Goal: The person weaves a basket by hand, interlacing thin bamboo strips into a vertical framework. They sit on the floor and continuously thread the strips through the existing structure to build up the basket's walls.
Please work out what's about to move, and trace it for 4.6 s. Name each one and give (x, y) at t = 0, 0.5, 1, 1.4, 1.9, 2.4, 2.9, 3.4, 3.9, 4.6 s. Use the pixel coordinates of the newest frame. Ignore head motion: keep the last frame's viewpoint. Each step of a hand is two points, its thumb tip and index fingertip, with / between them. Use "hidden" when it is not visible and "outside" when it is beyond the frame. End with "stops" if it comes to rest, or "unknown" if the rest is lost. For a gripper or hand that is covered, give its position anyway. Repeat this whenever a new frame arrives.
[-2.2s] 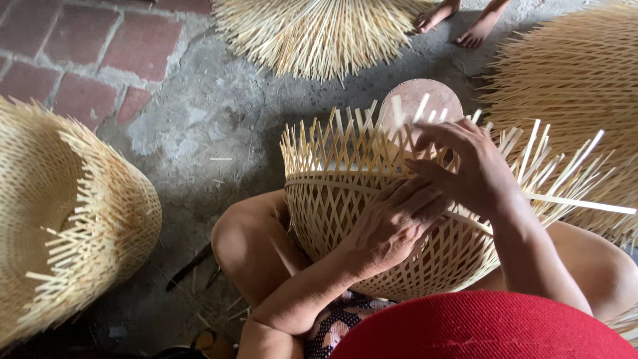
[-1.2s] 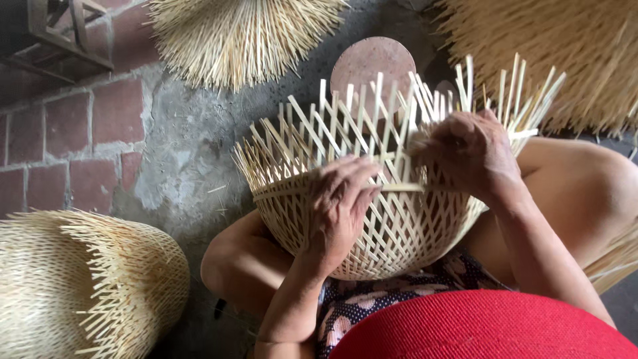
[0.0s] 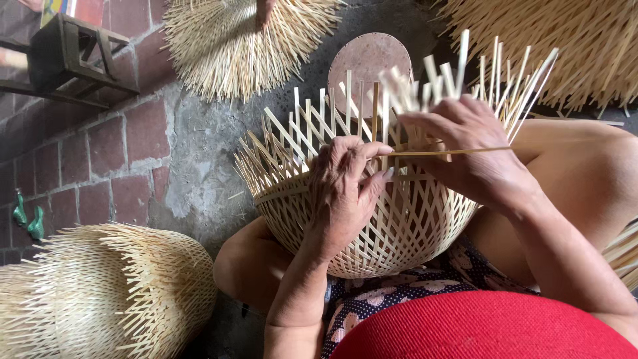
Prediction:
long thin bamboo weaving strip: (449, 152) (487, 158) (490, 167) (481, 134) (485, 143) (484, 125) (483, 124) (483, 134) (470, 123) (484, 126)
left hand: (391, 174)/(384, 151) (401, 187)/(385, 153) (400, 187)/(387, 157) (403, 188)/(384, 151) (407, 190)/(382, 133) (405, 190)/(378, 132) (406, 188)/(376, 142) (404, 185)/(388, 139) (412, 189)/(390, 140) (411, 188)/(387, 129)
right hand: (412, 161)/(404, 122) (391, 169)/(395, 141) (385, 167)/(401, 158) (416, 137)/(414, 136) (417, 144)/(420, 135) (405, 151)/(406, 141) (409, 147)/(411, 139) (407, 142)/(406, 137) (404, 142)/(406, 137) (462, 163)/(473, 167)

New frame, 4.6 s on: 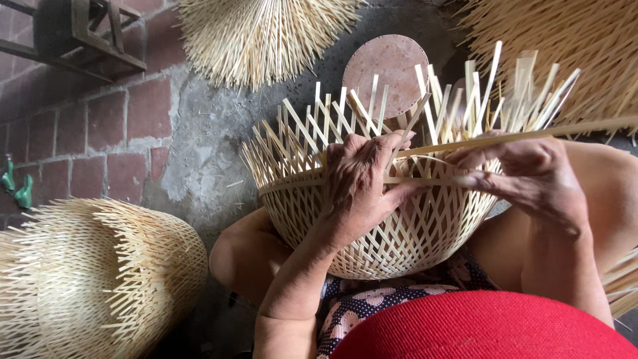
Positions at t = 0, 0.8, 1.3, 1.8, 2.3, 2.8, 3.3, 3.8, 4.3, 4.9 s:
partly woven bamboo basket: (381, 197) (361, 188) (375, 168) (375, 170) (375, 169) (372, 168) (376, 167) (376, 169) (377, 174) (354, 185)
long thin bamboo weaving strip: (503, 139) (414, 146) (451, 121) (452, 123) (450, 124) (446, 122) (435, 126) (434, 124) (423, 124) (360, 136)
left hand: (424, 195)/(406, 133) (427, 184)/(393, 126) (452, 173)/(419, 75) (459, 173)/(422, 86) (444, 149)/(424, 89) (441, 147)/(419, 86) (389, 147)/(359, 119) (387, 146)/(366, 119) (373, 149)/(360, 124) (307, 170)/(296, 154)
right hand: (479, 173)/(490, 177) (436, 138)/(444, 134) (464, 109)/(463, 107) (467, 131)/(461, 110) (472, 130)/(465, 116) (474, 114)/(470, 114) (475, 110)/(472, 110) (473, 115)/(472, 112) (457, 116)/(460, 114) (380, 129)/(385, 123)

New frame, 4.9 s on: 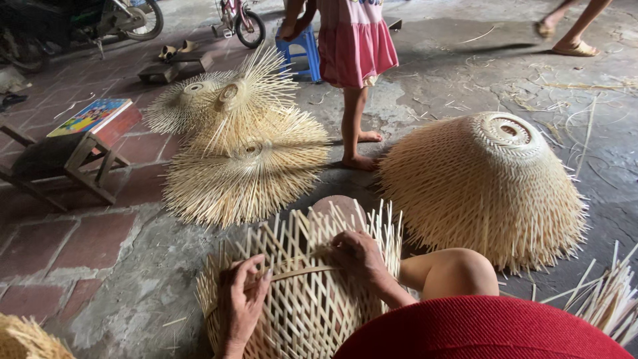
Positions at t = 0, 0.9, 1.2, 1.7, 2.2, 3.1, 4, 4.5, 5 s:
partly woven bamboo basket: (304, 291) (297, 301) (301, 289) (299, 303) (304, 294) (292, 290) (303, 295) stops
long thin bamboo weaving strip: (314, 253) (297, 261) (299, 253) (306, 256) (322, 258) (332, 245) (336, 250) (354, 247) (359, 256)
left hand: (268, 275)/(262, 261) (253, 284)/(247, 271) (254, 278)/(249, 267) (293, 273)/(281, 240) (308, 280)/(295, 253) (289, 264)/(291, 242) (302, 271)/(298, 252) (300, 271)/(298, 260) (299, 272)/(299, 258)
right hand: (329, 250)/(332, 246) (311, 256)/(315, 249) (312, 251)/(316, 245) (327, 245)/(318, 247) (330, 257)/(334, 248) (320, 319)/(317, 279) (328, 262)/(317, 247) (321, 260)/(319, 257) (314, 274)/(313, 258)

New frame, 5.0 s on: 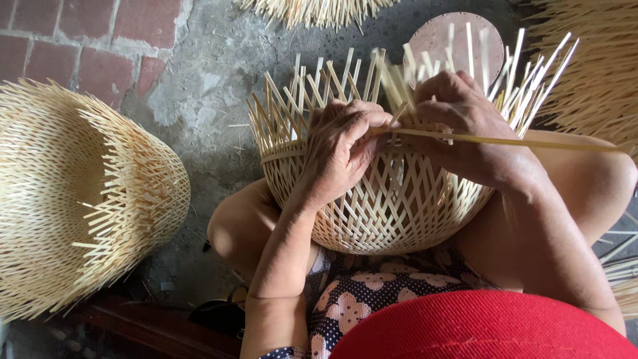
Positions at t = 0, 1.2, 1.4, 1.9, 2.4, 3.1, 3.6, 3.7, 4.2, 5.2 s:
long thin bamboo weaving strip: (493, 141) (482, 114) (472, 111) (468, 113) (490, 101) (495, 118) (485, 107) (486, 110) (482, 123) (428, 122)
left hand: (382, 138)/(390, 121) (377, 130)/(386, 113) (380, 131)/(384, 118) (388, 134)/(388, 113) (386, 138)/(390, 107) (393, 132)/(402, 114) (396, 133)/(397, 116) (397, 135)/(394, 113) (393, 137)/(391, 99) (385, 122)/(393, 74)
right hand: (404, 147)/(408, 121) (433, 199)/(429, 152) (452, 172)/(450, 151) (444, 177)/(440, 156) (416, 137)/(418, 109) (429, 125)/(434, 116) (425, 125)/(434, 123) (425, 123)/(435, 118) (404, 122)/(406, 94) (435, 121)/(446, 115)

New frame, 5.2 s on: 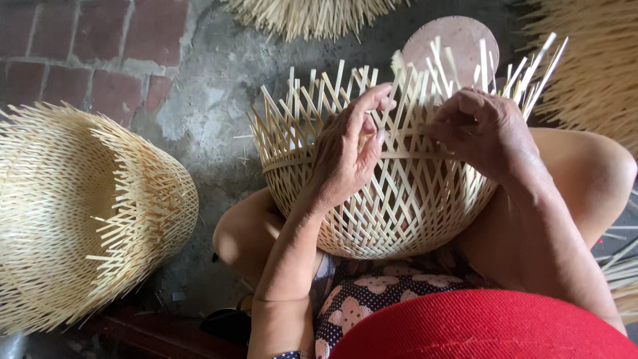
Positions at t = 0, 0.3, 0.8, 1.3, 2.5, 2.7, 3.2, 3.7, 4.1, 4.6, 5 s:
partly woven bamboo basket: (386, 175) (379, 177) (382, 179) (380, 179) (370, 181) (371, 181) (371, 185) (370, 174) (365, 177) (375, 180) (387, 177)
long thin bamboo weaving strip: (424, 131) (410, 133) (409, 139) (409, 138) (415, 136) (433, 134) (437, 131) (447, 135) (423, 132) (449, 129) (456, 130)
left hand: (380, 133)/(383, 88) (374, 129)/(379, 85) (369, 136)/(362, 106) (398, 166)/(384, 121) (399, 167)/(379, 143) (377, 153)/(362, 127) (369, 155)/(356, 122) (369, 150)/(358, 119) (374, 155)/(355, 123) (380, 164)/(367, 136) (371, 163)/(364, 137)
right hand: (430, 129)/(441, 123) (411, 140)/(407, 128) (415, 139)/(422, 129) (419, 137)/(428, 129) (385, 122)/(390, 108) (387, 127)/(393, 91) (377, 121)/(370, 98) (385, 124)/(391, 91) (466, 129)/(473, 126) (533, 147)/(536, 141) (530, 135)/(517, 113)

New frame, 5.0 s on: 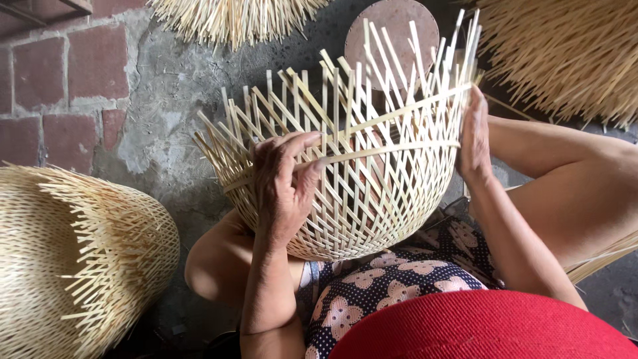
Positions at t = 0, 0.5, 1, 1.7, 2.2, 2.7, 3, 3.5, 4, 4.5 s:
partly woven bamboo basket: (349, 170) (339, 173) (341, 174) (360, 168) (369, 169) (365, 161) (362, 163) (366, 166) (357, 174) (373, 172)
long thin bamboo weaving strip: (399, 113) (386, 124) (382, 128) (402, 112) (382, 123) (384, 103) (386, 98) (390, 101) (373, 119) (410, 117)
left hand: (326, 161)/(312, 137) (197, 169)/(183, 165) (235, 188)/(233, 188) (279, 155)/(282, 152) (281, 158)/(236, 129) (336, 176)/(327, 176) (353, 203)/(344, 207) (352, 187)/(339, 175) (350, 176)/(322, 131) (364, 170)/(336, 122)
right hand: (476, 100)/(462, 80) (448, 89)/(436, 85) (450, 88)/(432, 77) (480, 79)/(479, 58) (488, 86)/(481, 73) (538, 97)/(568, 54) (506, 120)/(523, 98) (461, 143)/(470, 130) (419, 146)/(418, 120) (407, 129)/(406, 111)

